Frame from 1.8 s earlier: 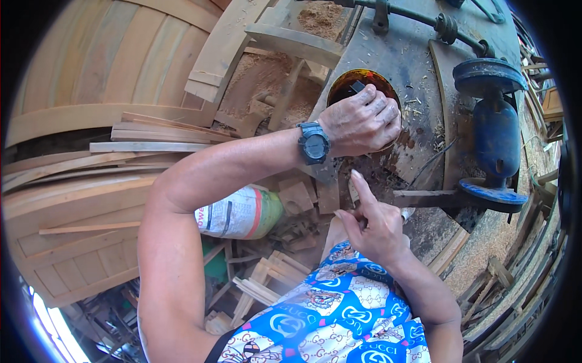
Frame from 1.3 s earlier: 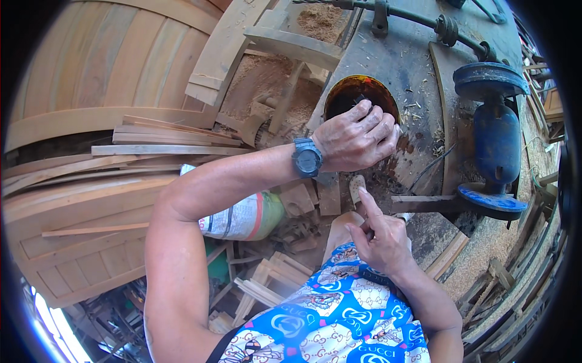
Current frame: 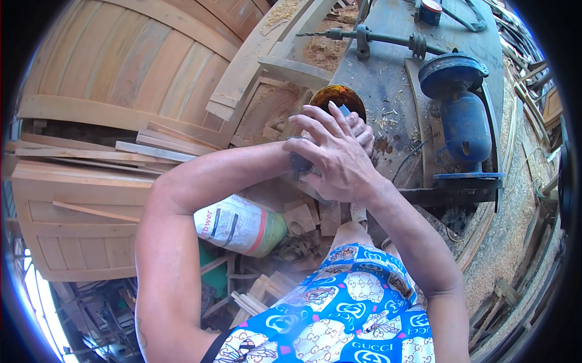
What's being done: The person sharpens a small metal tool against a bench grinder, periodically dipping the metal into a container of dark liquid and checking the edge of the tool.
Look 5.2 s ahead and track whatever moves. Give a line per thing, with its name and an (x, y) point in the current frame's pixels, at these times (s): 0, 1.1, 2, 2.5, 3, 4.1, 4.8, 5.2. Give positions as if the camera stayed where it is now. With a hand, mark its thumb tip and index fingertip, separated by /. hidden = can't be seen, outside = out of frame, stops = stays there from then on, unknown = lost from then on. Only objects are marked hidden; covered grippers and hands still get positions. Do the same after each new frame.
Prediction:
flat dark metal blade: (345, 111) hidden hidden hidden hidden (419, 212) (459, 212) (462, 203)
left hand: (350, 151)/(365, 137) (354, 146)/(368, 133) (361, 139)/(371, 125) (359, 139)/(371, 125) (348, 130)/(362, 116) (402, 204)/(398, 196) (449, 213)/(443, 206) (453, 208)/(445, 202)
right hand: (310, 172)/(290, 146) (307, 159)/(276, 138) (304, 164)/(279, 108) (349, 163)/(391, 100) (358, 170)/(393, 116) (427, 236)/(435, 220) (467, 222)/(475, 217) (470, 213)/(478, 207)

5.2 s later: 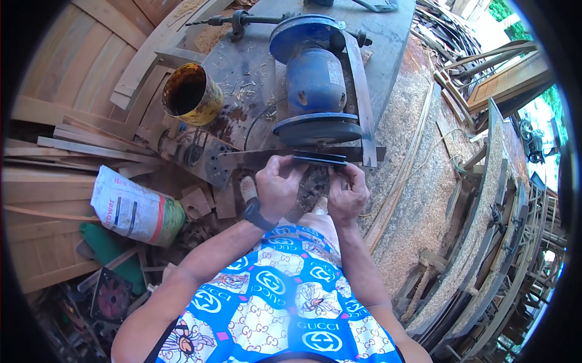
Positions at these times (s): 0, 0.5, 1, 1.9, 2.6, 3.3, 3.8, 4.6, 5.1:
flat dark metal blade: (319, 159) (329, 148) (333, 141) (333, 137) (313, 135) (297, 137) (290, 138) (325, 137) (337, 137)
left hand: (304, 164)/(296, 159) (312, 154)/(303, 152) (318, 148)/(311, 146) (317, 144)/(310, 143) (296, 144)/(289, 146) (279, 145)/(278, 150) (273, 145)/(273, 150) (307, 144)/(299, 142) (320, 145)/(310, 146)
right hand: (333, 170)/(343, 163) (342, 158)/(350, 150) (349, 150)/(355, 143) (348, 145)/(354, 139) (334, 147)/(341, 139) (317, 148)/(326, 142) (308, 151)/(316, 143) (343, 148)/(349, 141) (354, 146)/(361, 142)

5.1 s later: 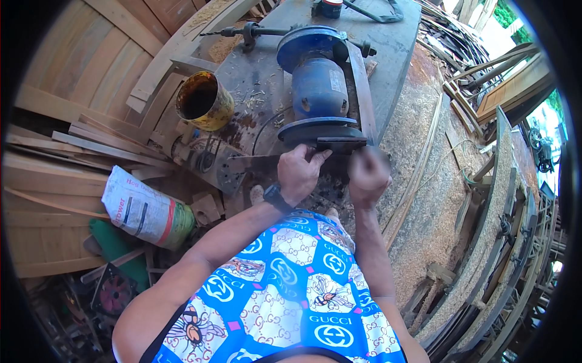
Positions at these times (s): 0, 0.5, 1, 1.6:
flat dark metal blade: (341, 144) (342, 144) (324, 144) (309, 146)
left hand: (325, 151)/(316, 153) (328, 151)/(319, 154) (308, 152)/(303, 152) (294, 152)/(290, 158)
right hand: (357, 153)/(364, 149) (359, 153)/(366, 148) (343, 154)/(350, 148) (328, 156)/(336, 148)

